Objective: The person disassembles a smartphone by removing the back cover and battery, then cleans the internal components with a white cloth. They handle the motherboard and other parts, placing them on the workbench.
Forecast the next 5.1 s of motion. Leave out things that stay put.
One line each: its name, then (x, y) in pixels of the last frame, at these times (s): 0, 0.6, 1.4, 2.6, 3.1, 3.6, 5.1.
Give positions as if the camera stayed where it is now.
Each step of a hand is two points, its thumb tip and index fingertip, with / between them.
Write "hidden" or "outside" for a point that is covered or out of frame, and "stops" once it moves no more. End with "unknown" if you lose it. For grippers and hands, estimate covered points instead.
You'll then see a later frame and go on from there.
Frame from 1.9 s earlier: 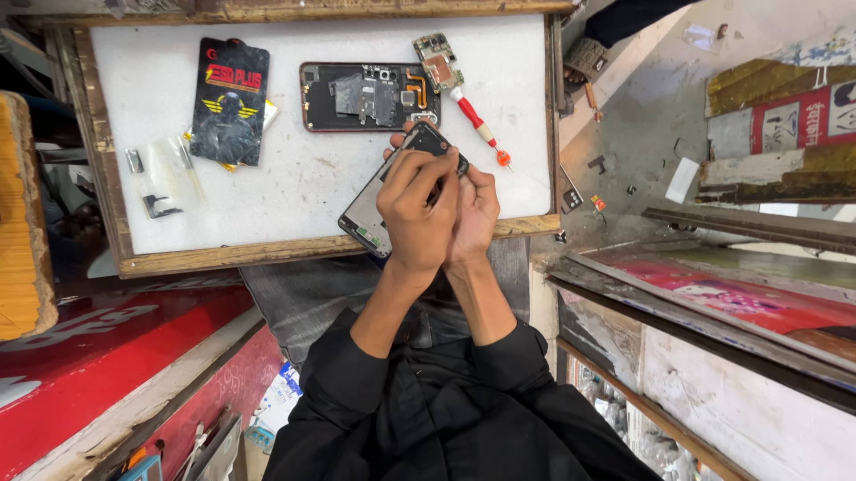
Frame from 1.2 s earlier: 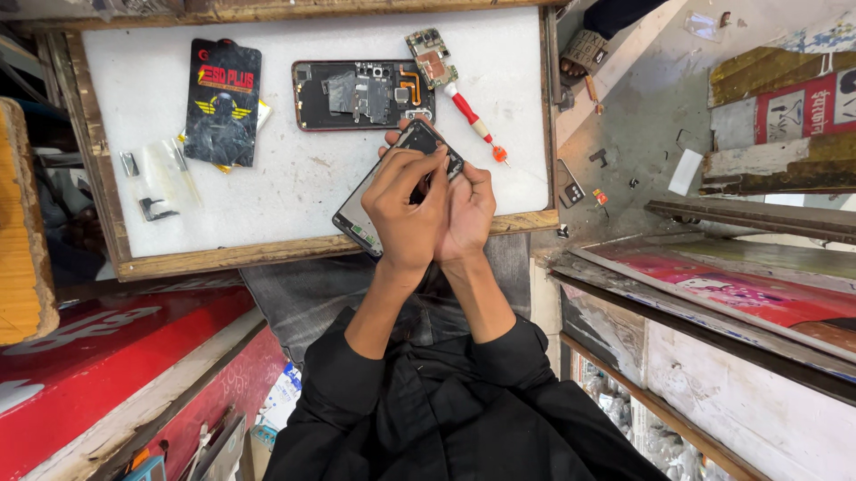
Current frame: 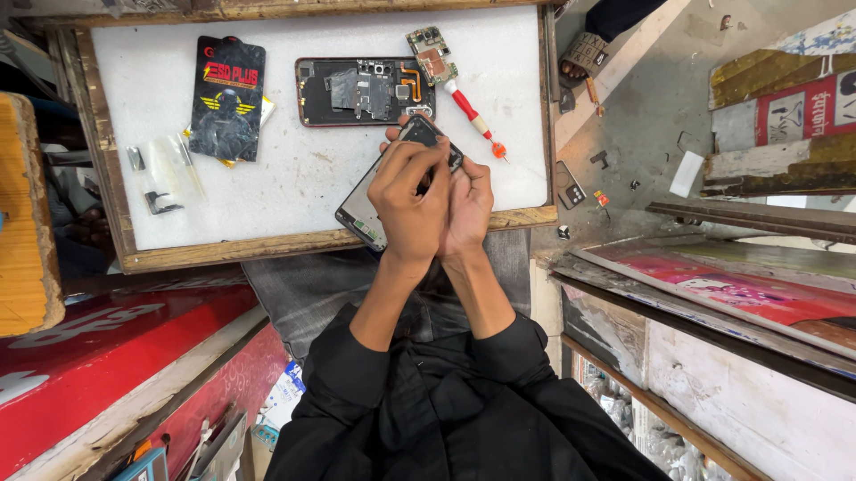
phone display and frame assembly: (399, 183) (399, 184) (392, 188) (387, 197) (387, 197) (386, 194) (378, 198)
left hand: (445, 158)/(441, 152) (447, 153)/(443, 149) (398, 161)/(390, 147) (393, 156)/(387, 142) (399, 150)/(394, 137) (399, 149)/(393, 135) (431, 174)/(436, 162)
right hand: (464, 159)/(416, 125) (466, 160)/(414, 125) (444, 173)/(439, 146) (468, 175)/(460, 168) (539, 164)/(532, 145) (451, 165)/(457, 160) (439, 228)/(433, 149)

